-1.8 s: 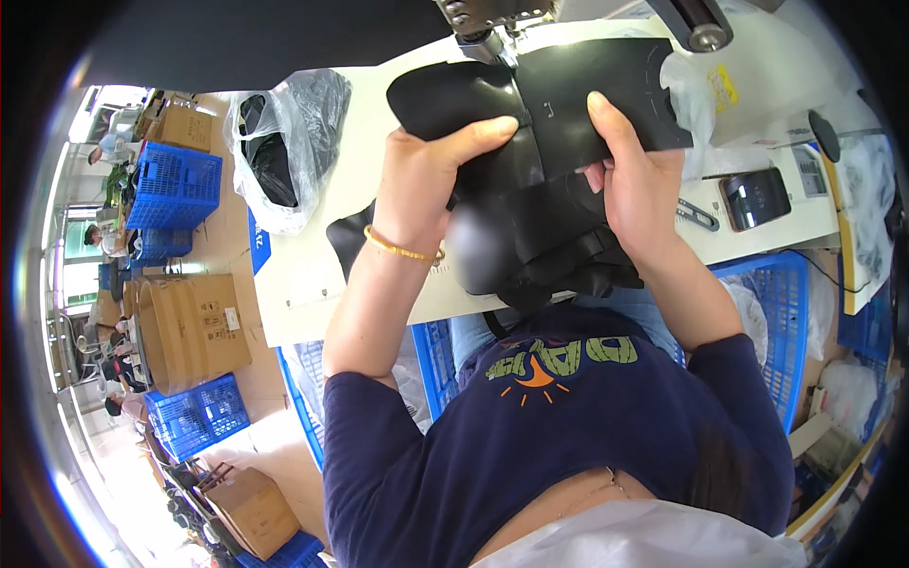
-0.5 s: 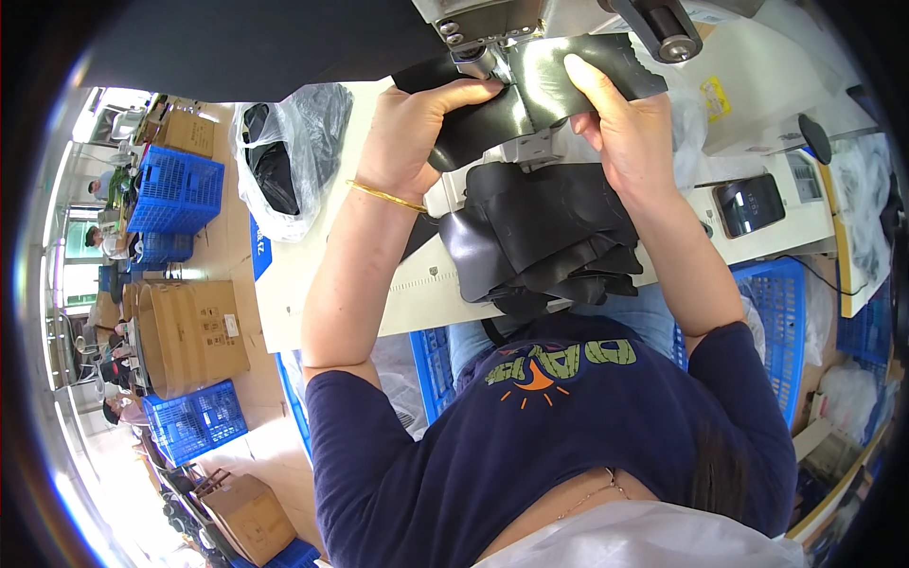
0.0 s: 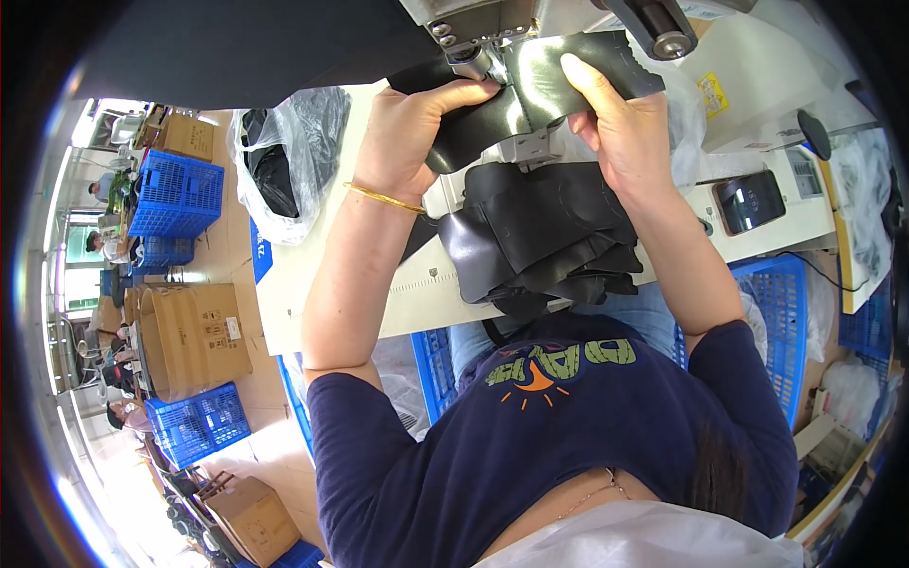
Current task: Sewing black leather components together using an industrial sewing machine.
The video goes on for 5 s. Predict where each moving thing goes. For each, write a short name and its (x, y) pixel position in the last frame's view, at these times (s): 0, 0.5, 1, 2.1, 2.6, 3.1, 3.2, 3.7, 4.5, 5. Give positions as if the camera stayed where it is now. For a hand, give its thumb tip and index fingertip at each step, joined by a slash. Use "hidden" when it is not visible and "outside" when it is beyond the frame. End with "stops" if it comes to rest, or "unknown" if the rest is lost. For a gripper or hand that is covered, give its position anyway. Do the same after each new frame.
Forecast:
black leather shoe upper: (520, 94) (521, 93) (519, 83) (534, 164) (529, 176) (536, 180) (534, 180) (529, 180) (525, 175) (511, 152)
left hand: (486, 88)/(484, 75) (490, 89)/(481, 76) (481, 86)/(480, 74) (497, 184)/(502, 157) (521, 192)/(505, 158) (502, 178)/(498, 155) (502, 181)/(498, 158) (515, 192)/(503, 160) (512, 192)/(499, 161) (495, 157)/(490, 136)
right hand: (572, 64)/(564, 64) (570, 67)/(565, 66) (569, 64)/(564, 65) (573, 162)/(570, 152) (566, 179)/(560, 163) (553, 193)/(553, 162) (551, 192)/(553, 164) (545, 192)/(547, 164) (540, 191)/(541, 167) (566, 159)/(554, 155)

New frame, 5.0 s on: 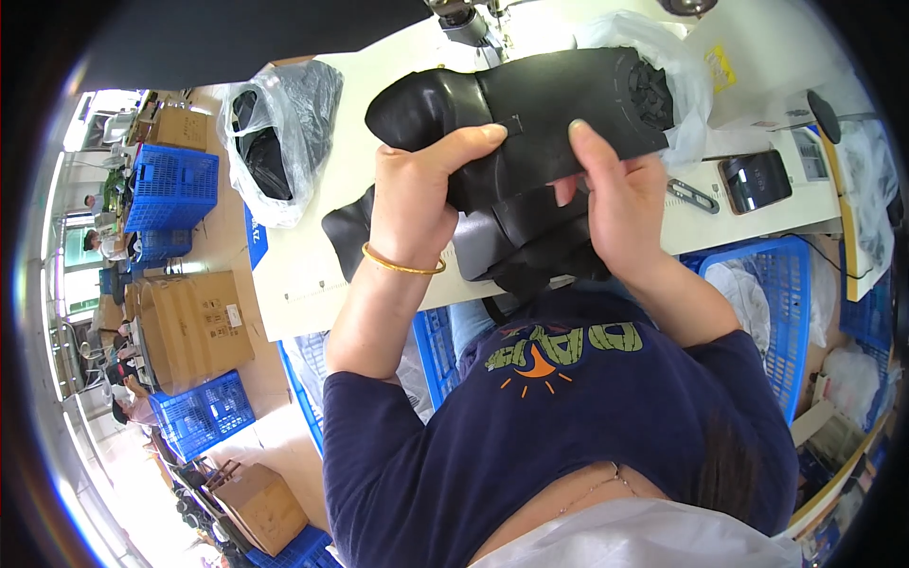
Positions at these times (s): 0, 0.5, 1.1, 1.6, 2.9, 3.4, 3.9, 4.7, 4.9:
black leather shoe upper: (511, 122) (513, 66) (511, 65) (506, 60) (452, 207) (419, 204) (378, 212) (372, 216) (372, 216)
left hand: (494, 128)/(488, 106) (481, 59)/(476, 47) (483, 56)/(476, 40) (474, 54)/(471, 41) (408, 196)/(415, 199) (371, 203)/(372, 188) (346, 225)/(332, 213) (522, 191)/(479, 161) (503, 192)/(459, 168)
right hand: (571, 129)/(557, 125) (583, 55)/(570, 43) (580, 52)/(568, 45) (573, 52)/(564, 65) (558, 218)/(535, 212) (552, 192)/(530, 179) (627, 84)/(629, 71) (644, 57)/(645, 50) (638, 71)/(627, 59)

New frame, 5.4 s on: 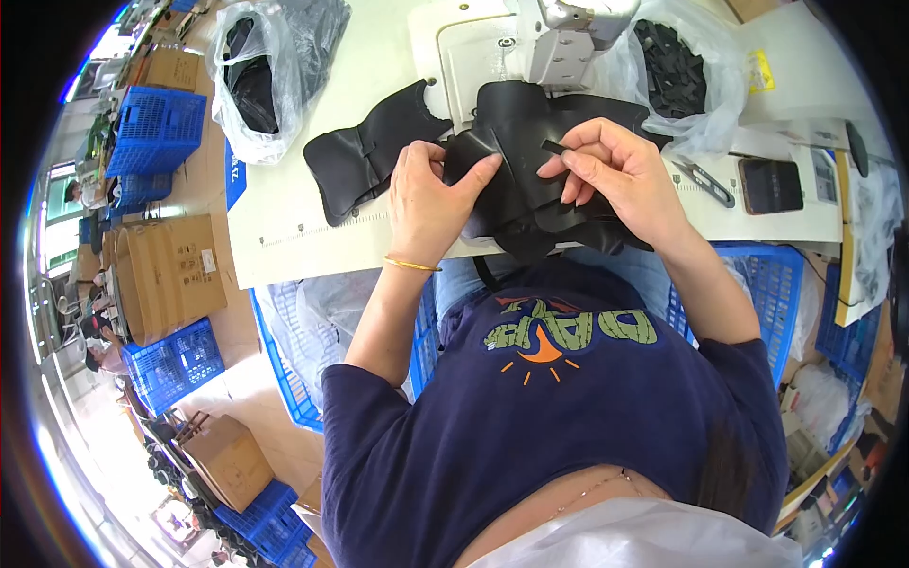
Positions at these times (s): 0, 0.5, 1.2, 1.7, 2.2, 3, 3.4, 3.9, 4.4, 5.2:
black leather shoe upper: (533, 149) (514, 161) (548, 151) (545, 147) (555, 138) (591, 151) (591, 149) (597, 146) (591, 140) (595, 17)
small black strip: (554, 148) (564, 158) (544, 142) (540, 138) (537, 131) (566, 153) (577, 152) (571, 149) (578, 145) (567, 18)
left hand: (491, 161)/(441, 158) (471, 159)/(470, 147) (528, 128)/(532, 135) (527, 131)/(526, 128) (532, 133)/(523, 116) (545, 127)/(549, 120) (564, 156)/(560, 133) (530, 110)/(542, 103) (566, 146)/(562, 124) (550, 17)/(541, 2)
right hand: (576, 154)/(567, 153) (580, 158)/(571, 153) (561, 145)/(563, 152) (563, 150)/(556, 134) (590, 185)/(596, 183) (592, 164)/(596, 138) (596, 163)/(595, 137) (593, 162)/(597, 135) (592, 158)/(596, 131) (666, 21)/(648, 28)

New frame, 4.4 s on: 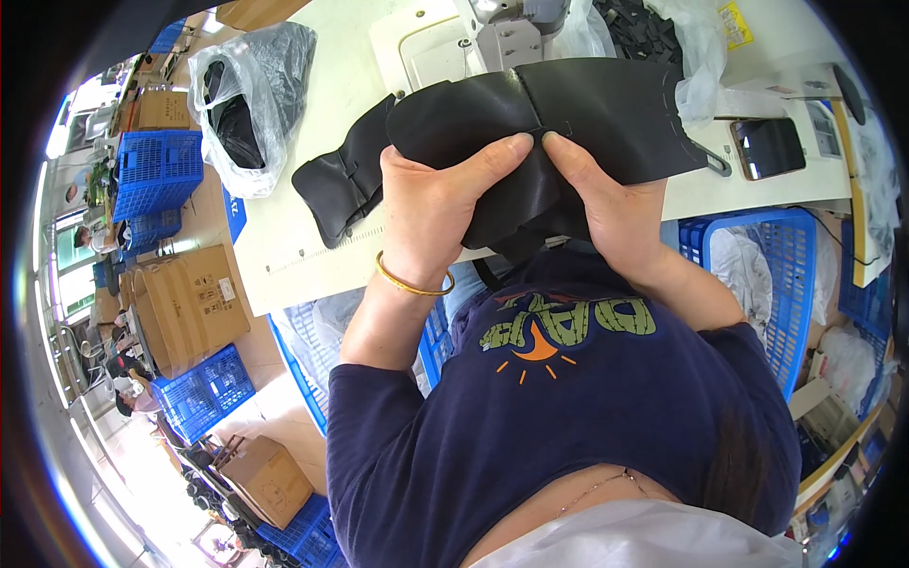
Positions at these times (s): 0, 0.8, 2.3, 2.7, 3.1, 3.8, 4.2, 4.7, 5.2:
black leather shoe upper: (540, 132) (514, 7) outside outside (524, 88) (523, 112) (520, 112) (505, 92) outside
small black strip: (537, 136) (495, 6) outside outside (501, 96) (527, 118) (525, 118) (508, 94) outside
left hand: (523, 141)/(516, 118) (476, 9)/outside outside outside (475, 105)/(483, 89) (513, 127)/(496, 89) (495, 120)/(479, 90) (490, 96)/(476, 65) outside
right hand: (556, 148)/(555, 118) outside outside outside (599, 70)/(592, 51) (560, 118)/(555, 89) (554, 123)/(552, 91) (577, 80)/(570, 61) outside

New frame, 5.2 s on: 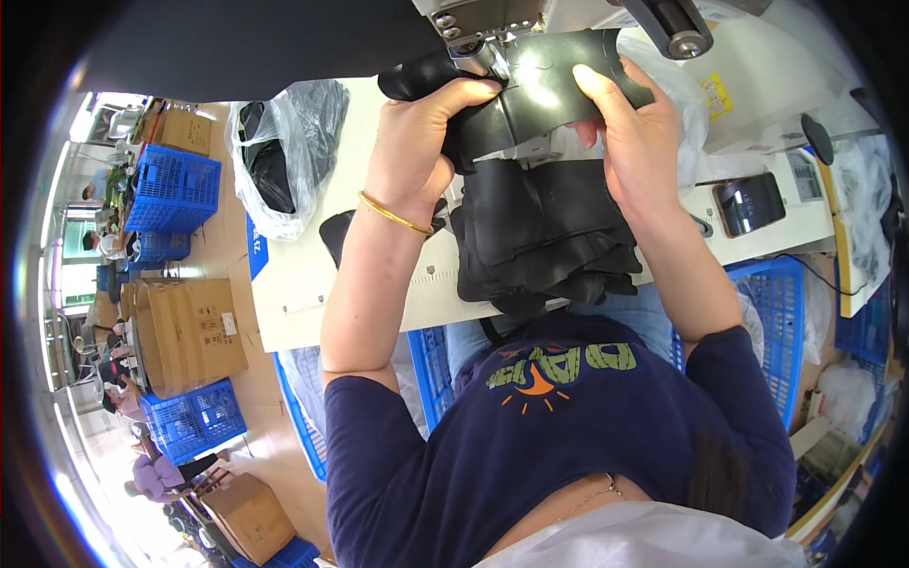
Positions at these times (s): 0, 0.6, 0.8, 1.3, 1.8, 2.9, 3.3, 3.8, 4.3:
left hand: (486, 85)/(482, 69) (488, 80)/(484, 67) (485, 79)/(485, 66) (486, 79)/(485, 65) (478, 77)/(481, 66) (480, 72)/(478, 50) (487, 83)/(483, 67) (488, 82)/(484, 66) (478, 74)/(479, 61)

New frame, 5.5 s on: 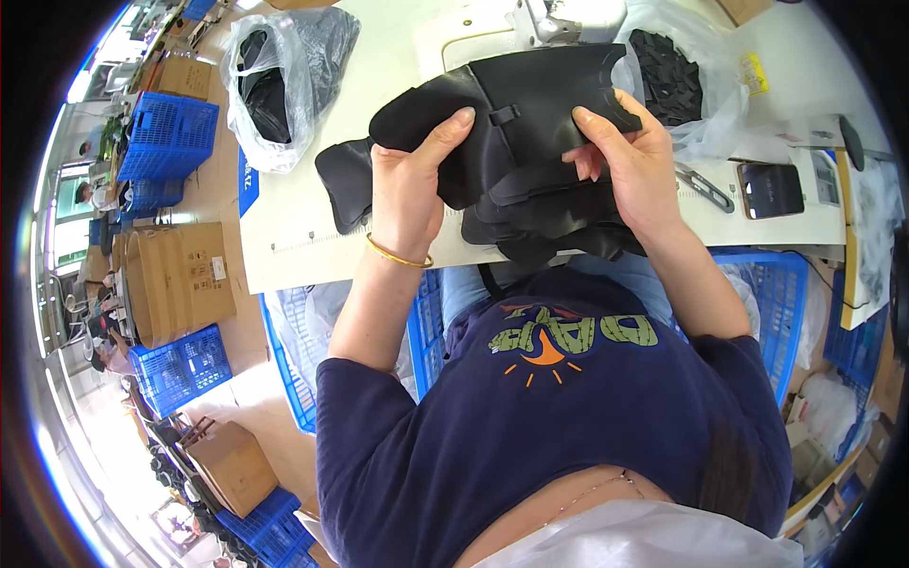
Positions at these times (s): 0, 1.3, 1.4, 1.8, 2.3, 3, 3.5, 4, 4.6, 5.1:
black leather shoe upper: (507, 119) (380, 148) stops
black leather shoe upper: (547, 185) (547, 185) (547, 185) (547, 185) (547, 185) (547, 185) (560, 167) (566, 165) (610, 170) (597, 166)
small black strip: (504, 115) (378, 143) stops
small black strip: hidden (671, 54) (662, 61) (573, 167) (568, 170) (562, 187) (580, 152) (571, 162) (588, 168) (580, 167)
left hand: (460, 116)/(455, 96) (521, 131)/(484, 97) (521, 127)/(487, 95) (529, 125)/(493, 107) (525, 108)/(509, 102) (537, 144)/(533, 117) (516, 116)/(508, 119) (560, 153)/(556, 156) (573, 166)/(571, 141) (567, 159)/(566, 143)
right hand: (589, 111)/(579, 108) (677, 59)/(676, 56) (672, 66)/(665, 65) (588, 163)/(571, 153) (579, 168)/(573, 166) (577, 190)/(569, 189) (597, 152)/(585, 153) (582, 165)/(582, 175) (621, 227)/(625, 183) (602, 179)/(608, 155)

